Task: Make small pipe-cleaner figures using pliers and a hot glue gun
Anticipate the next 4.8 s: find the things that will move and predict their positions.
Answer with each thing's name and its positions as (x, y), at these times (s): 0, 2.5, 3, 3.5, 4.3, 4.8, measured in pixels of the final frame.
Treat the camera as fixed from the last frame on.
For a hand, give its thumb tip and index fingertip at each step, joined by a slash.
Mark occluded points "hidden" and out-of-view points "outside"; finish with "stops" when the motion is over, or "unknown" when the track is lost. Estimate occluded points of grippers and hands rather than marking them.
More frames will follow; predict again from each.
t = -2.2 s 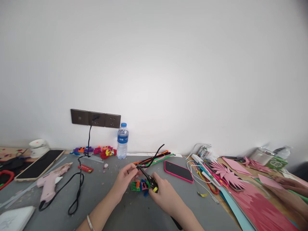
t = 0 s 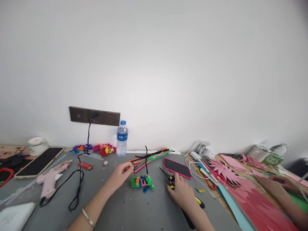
purple and blue pipe-cleaner figure: (81, 148) (81, 149) (84, 144) (113, 151) (121, 191) (121, 191)
right hand: (170, 185)/(172, 179) (88, 150)/(86, 148) (89, 151)/(88, 144) (117, 153)/(117, 150) (141, 167)/(143, 166) (143, 159)/(147, 167)

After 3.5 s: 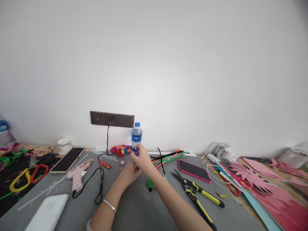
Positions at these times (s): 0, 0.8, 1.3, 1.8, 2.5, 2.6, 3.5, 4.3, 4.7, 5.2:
black pipe cleaner: (161, 160) (161, 160) (160, 157) (165, 156) (166, 161) (166, 161) (168, 162) (165, 165) (168, 158) (162, 156)
purple and blue pipe-cleaner figure: (131, 150) (146, 187) stops
right hand: (133, 152)/(133, 150) (157, 167)/(160, 167) (158, 159)/(163, 168) (161, 157)/(158, 162) (152, 162)/(153, 165) (153, 161)/(154, 165) (153, 162)/(153, 166) (152, 161)/(153, 167) (164, 156)/(161, 160) (159, 160)/(156, 168)

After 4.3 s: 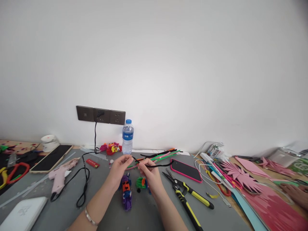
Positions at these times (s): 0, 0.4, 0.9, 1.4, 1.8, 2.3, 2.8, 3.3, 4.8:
black pipe cleaner: (154, 166) (158, 158) (152, 156) (153, 156) (151, 156) (153, 155) (157, 158) (158, 163) (156, 157)
left hand: (134, 157)/(132, 161) (139, 163)/(138, 167) (144, 181)/(143, 185) (145, 182)/(143, 185) (146, 183)/(141, 185) (146, 182)/(139, 184) (142, 171)/(138, 176) (136, 158)/(134, 163) (146, 175)/(142, 178)
right hand: (140, 162)/(142, 168) (153, 156)/(151, 160) (147, 161)/(145, 169) (148, 161)/(145, 170) (145, 163)/(143, 172) (145, 163)/(141, 170) (150, 159)/(147, 163) (146, 161)/(144, 166) (152, 160)/(148, 169)

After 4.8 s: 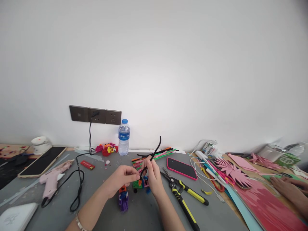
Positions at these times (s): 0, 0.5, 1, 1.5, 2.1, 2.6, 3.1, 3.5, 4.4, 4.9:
black pipe cleaner: (153, 157) (152, 156) (155, 159) (153, 165) (161, 162) (157, 163) (148, 156) (147, 156) (157, 169) (155, 170)
yellow and black pliers: (176, 185) (176, 185) (176, 185) (176, 185) (176, 185) (176, 185) (176, 185) (181, 191) (157, 192) (158, 195)
left hand: (142, 175)/(139, 179) (143, 180)/(139, 183) (138, 165)/(136, 170) (132, 158)/(130, 165) (136, 159)/(135, 162) (135, 161)/(134, 165) (132, 159)/(130, 162) (133, 159)/(130, 162) (139, 167)/(137, 169) (141, 170)/(138, 173)
right hand: (148, 160)/(145, 169) (146, 161)/(142, 169) (148, 160)/(146, 167) (140, 164)/(137, 174) (151, 159)/(148, 167) (146, 161)/(144, 169) (160, 182)/(161, 174) (185, 204)/(183, 185) (160, 205)/(156, 195) (161, 207)/(158, 199)

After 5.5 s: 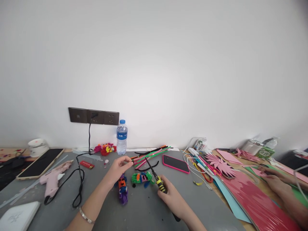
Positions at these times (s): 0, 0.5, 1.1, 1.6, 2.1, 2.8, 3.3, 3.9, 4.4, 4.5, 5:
yellow and black pliers: (160, 184) (176, 183) (170, 185) (169, 185) (169, 186) (168, 185) (167, 186) (166, 187) stops
red and yellow pipe-cleaner figure: (108, 150) (108, 150) (108, 150) (108, 150) (108, 150) (108, 150) (108, 151) (102, 148) (104, 146) (104, 145) (109, 146)
pink pipe-cleaner figure: (98, 148) (98, 148) (98, 148) (100, 151) (103, 148) (104, 148) (103, 148) (94, 148) (95, 142) stops
left hand: (135, 162)/(132, 167) (131, 187)/(133, 189) (113, 156)/(115, 155) (99, 154)/(99, 149) (99, 155)/(98, 153) (99, 153)/(100, 152) (106, 153)/(105, 150) (98, 154)/(97, 150) (103, 152)/(97, 144) (104, 152)/(98, 144) (106, 152)/(101, 148)
right hand: (161, 193)/(158, 186) (174, 189)/(172, 184) (172, 194)/(169, 188) stops

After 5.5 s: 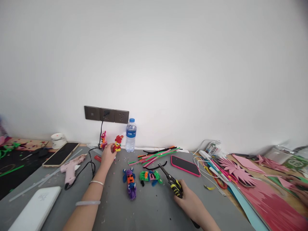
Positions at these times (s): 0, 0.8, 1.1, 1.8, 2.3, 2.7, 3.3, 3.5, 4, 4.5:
yellow and black pliers: (176, 187) (180, 183) (182, 174) stops
red and yellow pipe-cleaner figure: (117, 144) (123, 142) (138, 147) (146, 155) (142, 159) (141, 159) (140, 163) stops
left hand: (115, 150)/(115, 145) (121, 151)/(121, 143) (134, 157)/(134, 149) (141, 165)/(143, 157) (135, 151)/(138, 150) (136, 151)/(136, 155) (136, 153)/(137, 156) (137, 153)/(138, 155) (136, 152)/(136, 154) (136, 152)/(135, 152)
right hand: (179, 196)/(175, 187) (179, 185)/(185, 177) (164, 165)/(165, 158) (147, 153)/(145, 151) (140, 160)/(141, 160) (139, 161)/(140, 160) (139, 159)/(139, 159) (138, 160)/(139, 159) (141, 158)/(140, 158) (144, 154)/(142, 155)

